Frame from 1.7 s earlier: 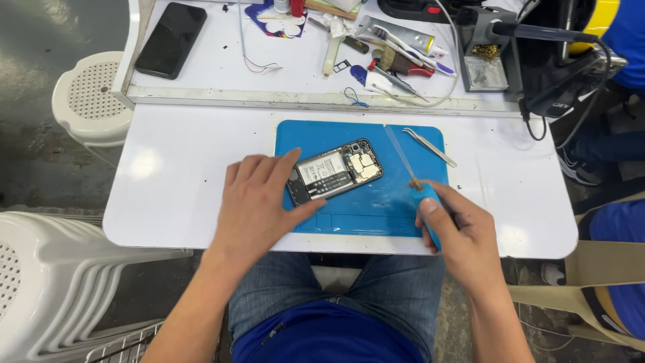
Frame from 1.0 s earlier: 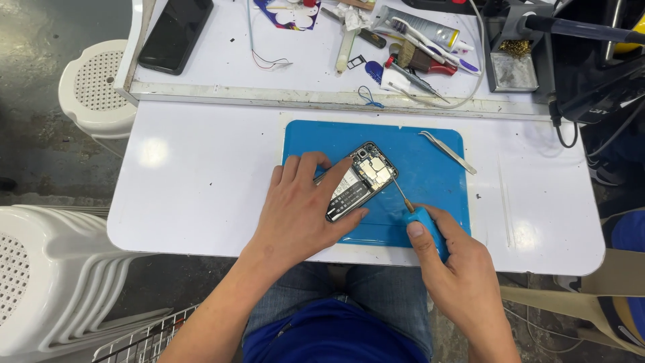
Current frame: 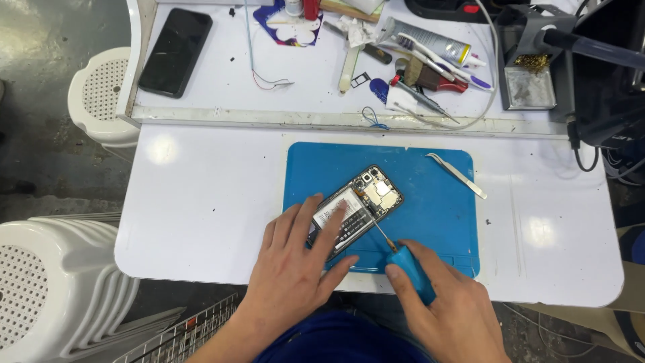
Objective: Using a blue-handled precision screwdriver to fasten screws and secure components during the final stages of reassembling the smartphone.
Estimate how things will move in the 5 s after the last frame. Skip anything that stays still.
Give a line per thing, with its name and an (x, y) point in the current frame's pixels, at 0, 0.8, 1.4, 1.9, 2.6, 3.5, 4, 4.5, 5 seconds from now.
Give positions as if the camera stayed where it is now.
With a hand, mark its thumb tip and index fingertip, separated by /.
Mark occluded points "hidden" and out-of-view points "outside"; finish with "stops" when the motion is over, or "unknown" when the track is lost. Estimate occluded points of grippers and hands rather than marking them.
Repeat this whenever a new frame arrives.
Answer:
blue-handled precision tool: (401, 260) (388, 240) (390, 236) (388, 238) (386, 236) (383, 240) stops
left hand: (357, 257)/(343, 206) (354, 238)/(357, 197) (353, 234)/(359, 194) (352, 236)/(358, 196) (352, 237)/(359, 198) stops
right hand: (392, 271)/(399, 241) (377, 255)/(388, 223) (381, 250)/(392, 222) (381, 251)/(392, 223) (379, 251)/(389, 221) (374, 257)/(385, 222) stops

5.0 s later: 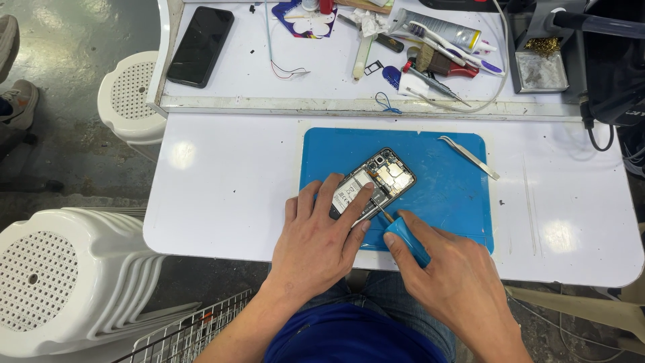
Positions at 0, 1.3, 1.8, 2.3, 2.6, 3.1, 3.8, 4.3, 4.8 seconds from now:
blue-handled precision tool: (397, 228) (397, 230) (397, 230) (429, 336) (408, 255) (398, 224) stops
left hand: (367, 223)/(369, 186) (367, 225)/(368, 188) (369, 226)/(368, 186) (310, 338)/(296, 344) (225, 315)/(239, 277) (373, 230)/(368, 181) (367, 223)/(364, 183) stops
right hand: (390, 242)/(400, 215) (388, 245)/(400, 217) (390, 248)/(397, 214) (431, 351)/(402, 316) (402, 276)/(406, 237) (388, 242)/(400, 209) stops

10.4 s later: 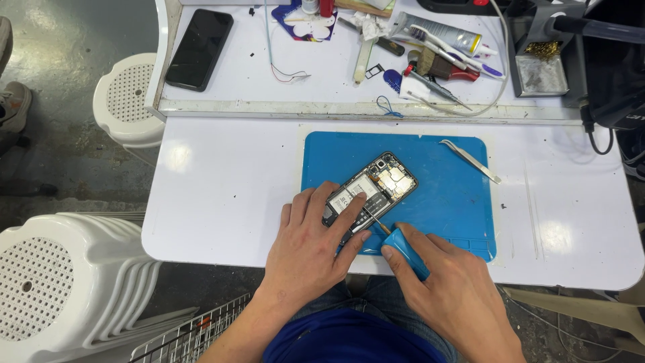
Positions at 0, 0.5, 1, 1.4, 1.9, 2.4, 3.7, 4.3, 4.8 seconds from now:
blue-handled precision tool: (395, 239) (392, 234) (388, 220) (386, 216) (382, 211) (383, 211) (387, 209) (387, 210) (389, 233)
left hand: (367, 233)/(362, 196) (365, 233)/(362, 195) (360, 217)/(362, 183) (356, 208)/(358, 177) (353, 206)/(354, 175) (353, 206)/(354, 176) (357, 208)/(357, 177) (357, 208)/(357, 176) (339, 217)/(342, 193)
right hand: (389, 259)/(397, 223) (384, 251)/(395, 220) (379, 233)/(397, 213) (374, 231)/(396, 208) (370, 226)/(390, 203) (372, 226)/(389, 204) (377, 222)/(396, 205) (379, 224)/(394, 205) (385, 244)/(390, 216)

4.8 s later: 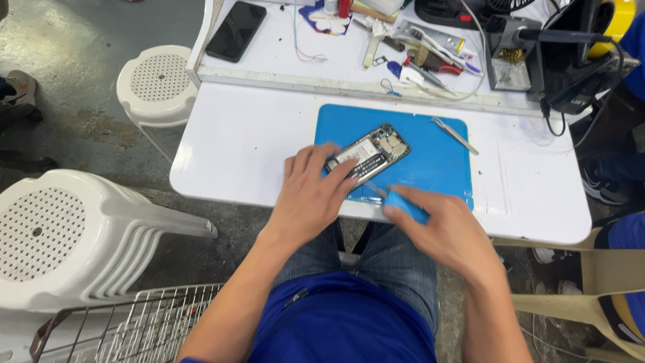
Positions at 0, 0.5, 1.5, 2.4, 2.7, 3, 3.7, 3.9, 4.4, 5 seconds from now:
blue-handled precision tool: (392, 200) (444, 253) (395, 192) stops
left hand: (352, 180)/(355, 163) (269, 281)/(259, 298) (369, 190)/(373, 161) stops
right hand: (389, 205)/(393, 189) (445, 272)/(430, 246) (384, 203)/(400, 193) stops

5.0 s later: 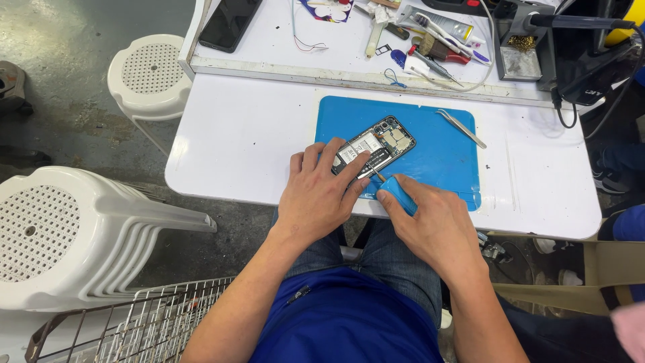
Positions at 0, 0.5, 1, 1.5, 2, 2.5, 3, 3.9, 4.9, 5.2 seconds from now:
blue-handled precision tool: (390, 185) (389, 185) (389, 186) (387, 185) (388, 186) (390, 187) (391, 186) (407, 259) (393, 192) (394, 192)
left hand: (366, 179)/(366, 155) (365, 179)/(366, 155) (365, 180)/(365, 155) (364, 180)/(366, 155) (366, 179)/(365, 156) (366, 179)/(366, 156) (366, 180)/(366, 155) (235, 271)/(238, 272) (370, 190)/(369, 158) (371, 188)/(370, 158)
right hand: (383, 193)/(397, 183) (381, 193)/(397, 181) (382, 192)/(397, 181) (381, 192)/(396, 180) (383, 192)/(397, 182) (384, 194)/(397, 182) (383, 193)/(398, 181) (409, 277)/(394, 245) (385, 205)/(403, 186) (386, 204)/(404, 184)

